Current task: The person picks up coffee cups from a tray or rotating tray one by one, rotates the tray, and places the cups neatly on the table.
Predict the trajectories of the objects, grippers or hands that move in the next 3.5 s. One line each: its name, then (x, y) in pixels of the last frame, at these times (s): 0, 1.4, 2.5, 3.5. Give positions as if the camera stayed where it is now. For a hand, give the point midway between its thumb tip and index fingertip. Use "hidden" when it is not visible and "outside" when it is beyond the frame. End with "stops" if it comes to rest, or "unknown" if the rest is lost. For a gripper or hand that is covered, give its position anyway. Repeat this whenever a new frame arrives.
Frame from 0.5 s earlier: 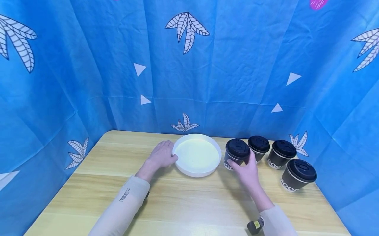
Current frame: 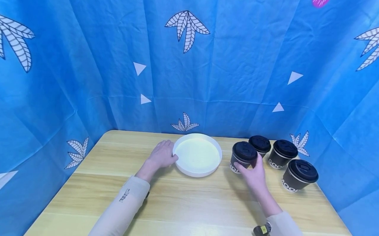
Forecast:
black lidded paper coffee cup: (243, 157) (259, 165) (266, 167) (266, 167)
right hand: (242, 157) (259, 165) (267, 168) (271, 171)

